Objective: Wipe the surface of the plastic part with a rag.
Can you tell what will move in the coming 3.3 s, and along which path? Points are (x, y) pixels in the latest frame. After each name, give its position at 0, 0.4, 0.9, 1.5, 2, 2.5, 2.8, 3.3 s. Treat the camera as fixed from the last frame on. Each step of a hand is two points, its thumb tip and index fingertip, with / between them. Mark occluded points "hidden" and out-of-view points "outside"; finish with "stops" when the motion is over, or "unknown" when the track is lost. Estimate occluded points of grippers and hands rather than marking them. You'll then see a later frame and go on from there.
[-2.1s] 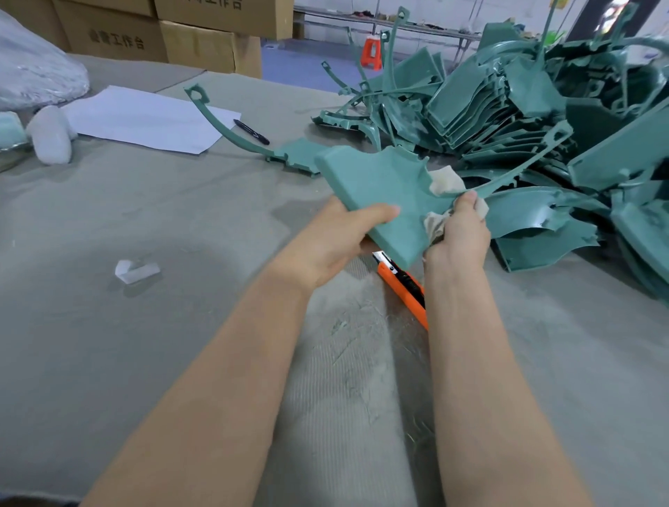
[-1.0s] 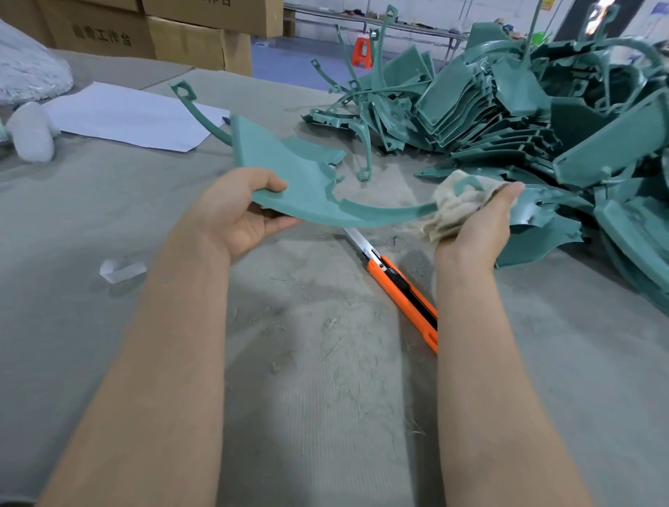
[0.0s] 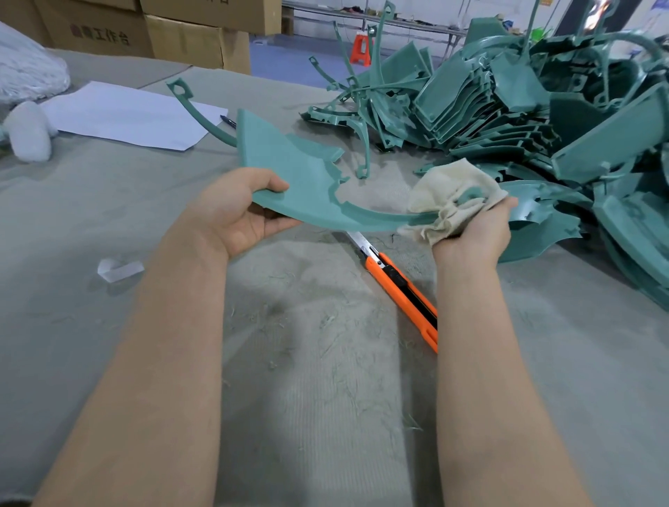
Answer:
green plastic part with curved arm: (299, 186) (280, 179) (280, 173) (301, 169) (347, 142) (331, 120) (372, 134) (357, 138)
off-white rag: (450, 197) (439, 188) (447, 215) (454, 206) (376, 197) (364, 187) (353, 234) hidden
left hand: (284, 189)/(296, 170) (264, 185)/(273, 168) (260, 169)/(273, 151) (284, 173)/(296, 155) (343, 143)/(361, 140) (309, 135)/(337, 138) (309, 138)/(348, 143) (356, 156)/(361, 156)
right hand: (503, 192)/(469, 189) (460, 179)/(451, 179) (495, 189)/(459, 201) (492, 186)/(463, 188) (380, 172)/(369, 163) (398, 149)/(357, 164) (377, 163)/(386, 167) (383, 146)/(395, 174)

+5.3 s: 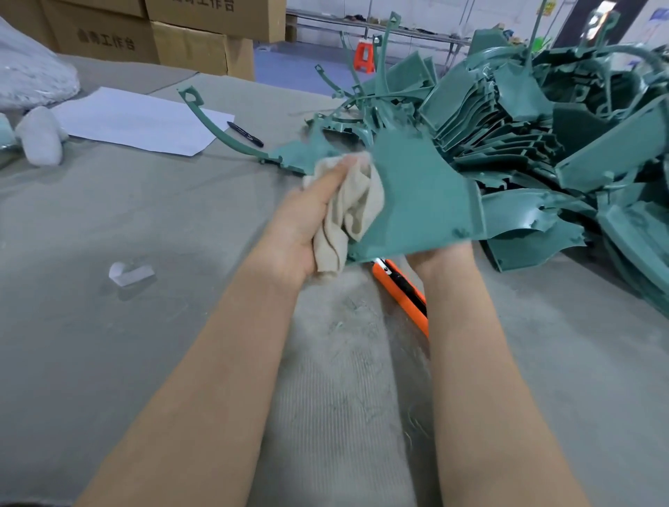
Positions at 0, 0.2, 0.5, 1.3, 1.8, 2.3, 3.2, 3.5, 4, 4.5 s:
green plastic part with curved arm: (418, 199) (358, 160) (357, 140) (344, 167) (359, 157) (343, 181) (395, 187) (388, 190) (406, 194) (384, 189)
off-white rag: (347, 207) (314, 191) (299, 151) (380, 169) (316, 151) (372, 161) (433, 186) (409, 189) (422, 181) (435, 190)
left hand: (354, 161)/(362, 177) (303, 143)/(321, 150) (275, 155)/(313, 148) (312, 141)/(349, 149) (310, 144)/(343, 153) (356, 166)/(367, 179) (397, 194)/(384, 219) (392, 198)/(378, 219) (404, 200)/(386, 223) (386, 185)/(374, 201)

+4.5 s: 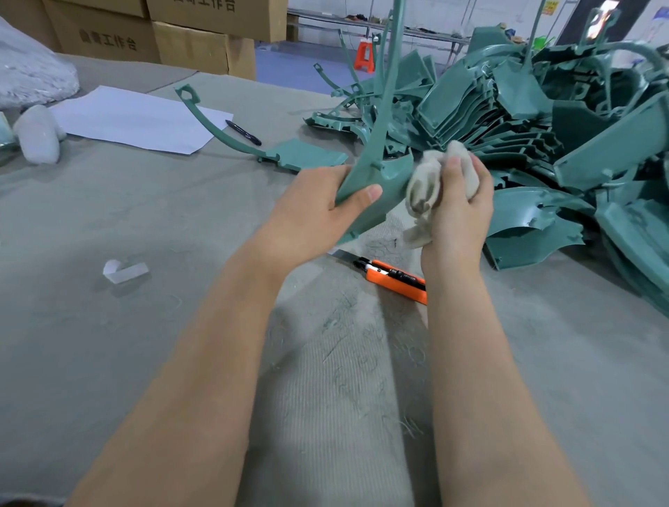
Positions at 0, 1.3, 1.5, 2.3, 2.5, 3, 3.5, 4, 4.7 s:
green plastic part with curved arm: (378, 186) (346, 202) (355, 213) (343, 144) (278, 117) (373, 161) (338, 184) (319, 240) (322, 328)
off-white rag: (431, 188) (394, 193) (398, 208) (378, 195) (264, 181) (415, 183) (393, 197) (439, 153) (414, 239)
left hand: (379, 182)/(368, 199) (351, 159)/(360, 163) (360, 166)/(369, 176) (314, 128)/(334, 122) (237, 112)/(284, 123) (336, 144)/(358, 143) (315, 133)/(330, 141) (327, 135)/(356, 198) (377, 206)/(336, 241)
right hand: (446, 156)/(447, 154) (397, 155)/(387, 163) (426, 155)/(410, 201) (413, 162)/(396, 169) (275, 203)/(281, 167) (421, 174)/(426, 157) (412, 162)/(395, 189) (486, 101)/(452, 99) (426, 176)/(430, 218)

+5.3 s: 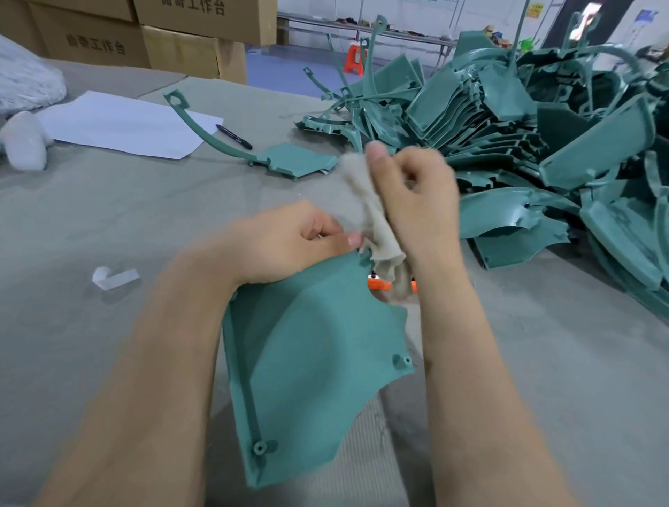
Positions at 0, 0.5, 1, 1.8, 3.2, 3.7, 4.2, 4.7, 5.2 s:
green plastic part with curved arm: (308, 345) (306, 326) (290, 307) (268, 283) (336, 269) (303, 227) (272, 188) (323, 201) (285, 170)
off-white rag: (378, 225) (409, 217) (484, 220) (429, 199) (375, 215) (329, 195) (333, 204) (379, 201) (252, 171)
left hand: (363, 234)/(320, 263) (351, 198)/(321, 243) (328, 186)/(319, 239) (308, 176)/(318, 228) (322, 169)/(300, 212) unknown
right hand: (370, 144)/(384, 190) (420, 156)/(411, 211) (500, 217)/(484, 207) (452, 186)/(430, 193) (369, 200)/(360, 224) (351, 155)/(341, 150) (342, 202)/(345, 163) (396, 171)/(401, 169) (246, 214)/(241, 180)

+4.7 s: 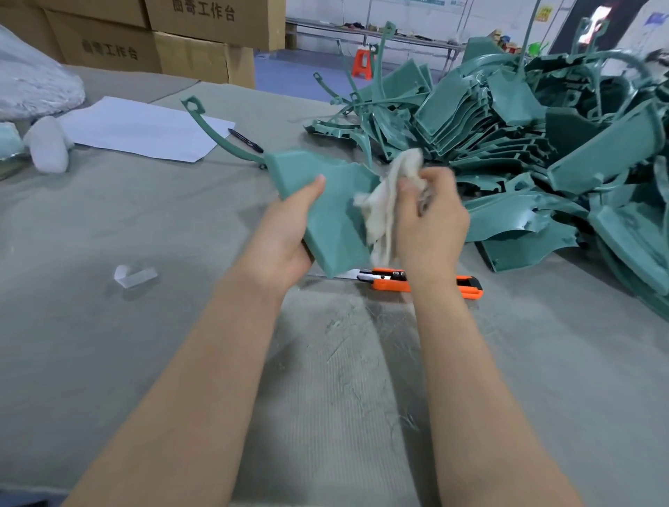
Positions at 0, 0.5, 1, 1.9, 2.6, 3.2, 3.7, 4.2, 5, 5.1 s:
green plastic part with curved arm: (334, 204) (301, 175) (273, 145) (336, 199) (321, 196) (326, 214) (261, 128) (351, 150) (333, 170) (307, 153)
off-white rag: (389, 204) (268, 174) (233, 181) (445, 188) (466, 202) (398, 208) (340, 212) (432, 198) (404, 211) (382, 212)
left hand: (326, 180)/(339, 179) (237, 136)/(285, 158) (177, 137)/(241, 139) (328, 200)/(335, 181) (308, 195)/(308, 179) (311, 211)/(322, 188) (275, 152)/(266, 138) (326, 121)/(354, 141) (312, 156)/(340, 158) (284, 140)/(320, 139)
right hand: (406, 175)/(411, 173) (262, 216)/(257, 183) (259, 218)/(243, 202) (409, 193)/(409, 186) (446, 175)/(423, 177) unknown

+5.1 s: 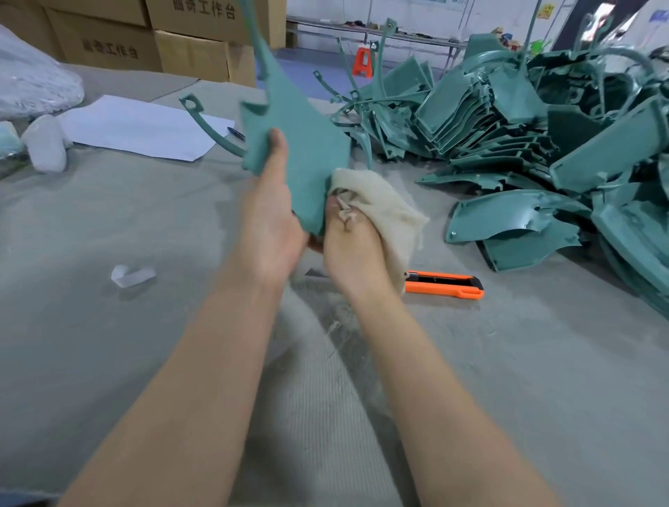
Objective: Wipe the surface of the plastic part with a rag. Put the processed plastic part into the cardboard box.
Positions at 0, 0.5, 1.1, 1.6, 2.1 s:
green plastic part with curved arm: (305, 152) (230, 125) hidden hidden hidden
off-white rag: (382, 211) (369, 190) hidden hidden (290, 218)
left hand: (282, 138)/(318, 137) (197, 116)/(214, 97) unknown
right hand: (331, 200)/(317, 197) (324, 167)/(358, 193) unknown

